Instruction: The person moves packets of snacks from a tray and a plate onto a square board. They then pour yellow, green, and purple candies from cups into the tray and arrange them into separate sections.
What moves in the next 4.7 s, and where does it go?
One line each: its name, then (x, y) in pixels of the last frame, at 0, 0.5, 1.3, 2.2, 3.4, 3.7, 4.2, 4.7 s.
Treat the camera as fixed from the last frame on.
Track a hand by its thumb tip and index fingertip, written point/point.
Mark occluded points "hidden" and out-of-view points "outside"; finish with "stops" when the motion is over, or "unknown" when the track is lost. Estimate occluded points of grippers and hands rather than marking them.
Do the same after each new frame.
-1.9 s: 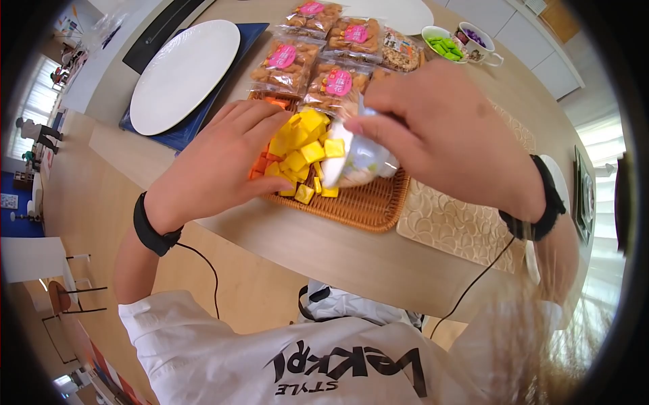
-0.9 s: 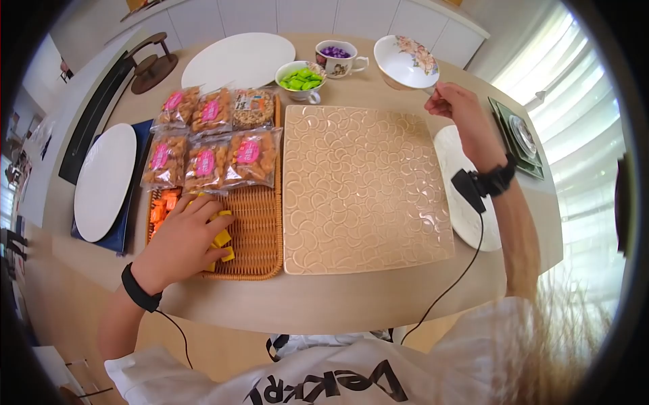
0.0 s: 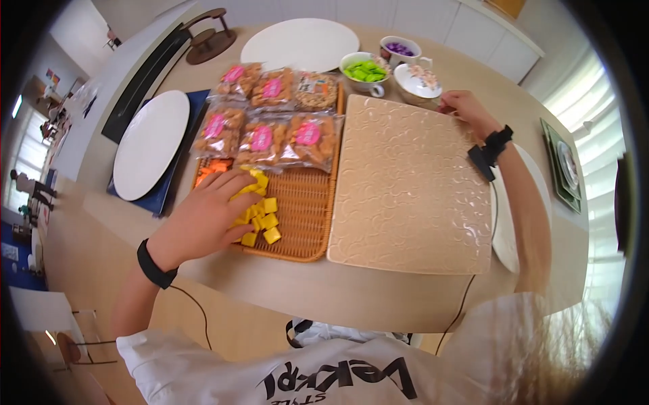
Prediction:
yellow wrapped candies: (259, 211) (258, 206) (240, 203) (222, 218) (240, 210) (234, 192) (239, 188) (245, 205)
left hand: (244, 231)/(256, 203) (258, 234)/(272, 203) (216, 245)/(228, 240) (207, 200)/(212, 180) (226, 201)/(232, 187) (251, 247)/(266, 244) (234, 247)/(245, 243) (236, 215)/(238, 205)
right hand: (440, 94)/(438, 106) (434, 98)/(435, 92) (275, 236)/(268, 206) (232, 207)/(226, 199) (309, 221)/(311, 218) (308, 222)/(309, 217) (313, 223)/(312, 218) (292, 214)/(282, 207)

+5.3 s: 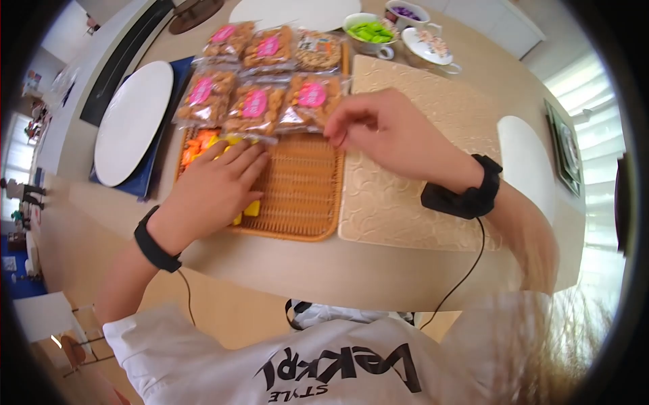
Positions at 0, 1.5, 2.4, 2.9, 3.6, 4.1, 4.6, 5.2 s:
white floral teacup: (370, 33) (370, 25) (272, 174) (265, 184) (262, 189) (262, 182) (300, 173) (387, 15)
yellow wrapped candies: (244, 208) (214, 166) (199, 159) (202, 162) (212, 152) stops
green wrapped candies: (370, 32) (372, 23) (273, 178) (258, 186) (240, 197) (233, 195) (265, 198) (271, 185)
left hand: (255, 197)/(267, 158) (220, 243)/(237, 227) (237, 215)/(249, 187) (233, 213)/(238, 182) (230, 216)/(238, 183) (235, 223)/(241, 171) (253, 217)/(268, 171) (265, 220)/(279, 192)
right hand: (351, 133)/(334, 133) (392, 35)/(392, 43) (326, 158)/(345, 178) (289, 166)/(315, 164) (288, 173)/(319, 169) (296, 163)/(331, 163) (335, 93)/(371, 113) (413, 20)/(406, 31)

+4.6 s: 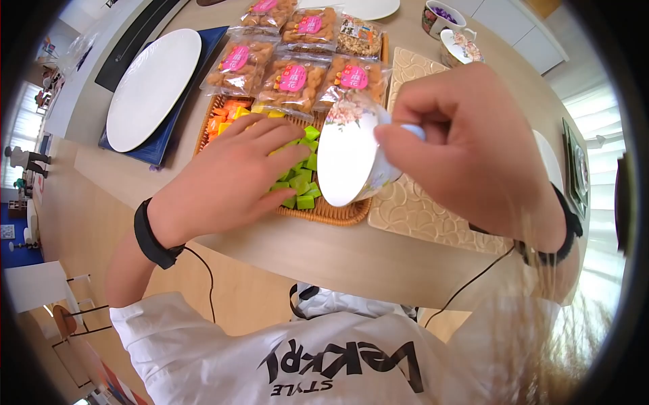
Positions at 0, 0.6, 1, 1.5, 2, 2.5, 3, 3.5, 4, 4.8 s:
white floral teacup: (357, 150) (431, 15) (407, 24) stops
green wrapped candies: (300, 174) (302, 163) (303, 165) (304, 163) (294, 165) (304, 178) (293, 169) (295, 161) (289, 142) (279, 157)
left hand: (282, 194)/(306, 147) (292, 199)/(310, 171) (295, 199)/(309, 175) (293, 202)/(309, 174) (267, 189)/(272, 169) (304, 176)/(309, 143) (270, 185)/(284, 150) (301, 208)/(324, 186) (290, 205)/(314, 196) (258, 237)/(285, 190)
right hand: (403, 78)/(431, 103) (457, 23)/(448, 33) (432, 31)/(424, 41) (430, 43)/(423, 52) (403, 66)/(410, 71) (333, 179)/(336, 168) (333, 209)/(320, 179) (349, 199)/(345, 197) (360, 184)/(350, 186) (321, 192)/(308, 142)

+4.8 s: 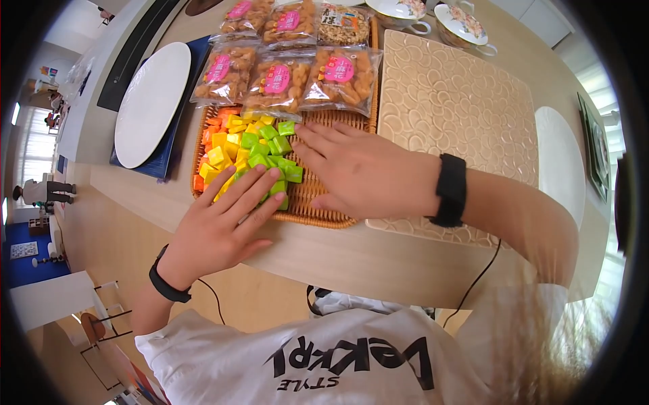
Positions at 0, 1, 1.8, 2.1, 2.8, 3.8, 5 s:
white mug with printed picture: outside outside outside outside outside (323, 133) (365, 44)
green wrapped candies: (271, 162) (267, 146) (265, 141) (271, 152) (263, 156) (272, 163) (262, 142)
purple wrapped candies: outside outside outside outside outside (330, 132) (339, 170)
left hand: (260, 242)/(278, 195) (293, 235)/(292, 190) (299, 237)/(300, 194) (281, 232)/(278, 188) (307, 250)/(314, 222) (263, 210)/(257, 179) (319, 203)/(322, 138)
right hand: (318, 194)/(300, 143) (343, 182)/(327, 156) (484, 5)/(489, 13) outside/(466, 13) outside (379, 140)/(393, 130) (436, 102)/(455, 90)

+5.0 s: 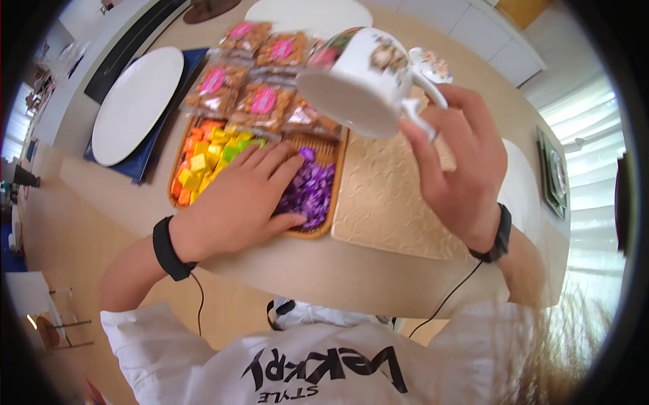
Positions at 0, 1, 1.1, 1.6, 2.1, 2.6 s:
white mug with printed picture: (357, 81) (407, 31) stops
purple wrapped candies: (309, 188) (311, 198) (311, 197) (309, 195) (306, 201) (300, 206)
left hand: (291, 215)/(300, 156) (301, 218)/(320, 164) (301, 217)/(319, 165) (294, 212)/(313, 153) (273, 244)/(297, 207) (273, 269)/(286, 196)
right hand: (402, 130)/(418, 121) (421, 38)/(423, 48) (419, 38)/(420, 50) (436, 29)/(436, 37) (329, 211)/(324, 177) (312, 242)/(307, 174)

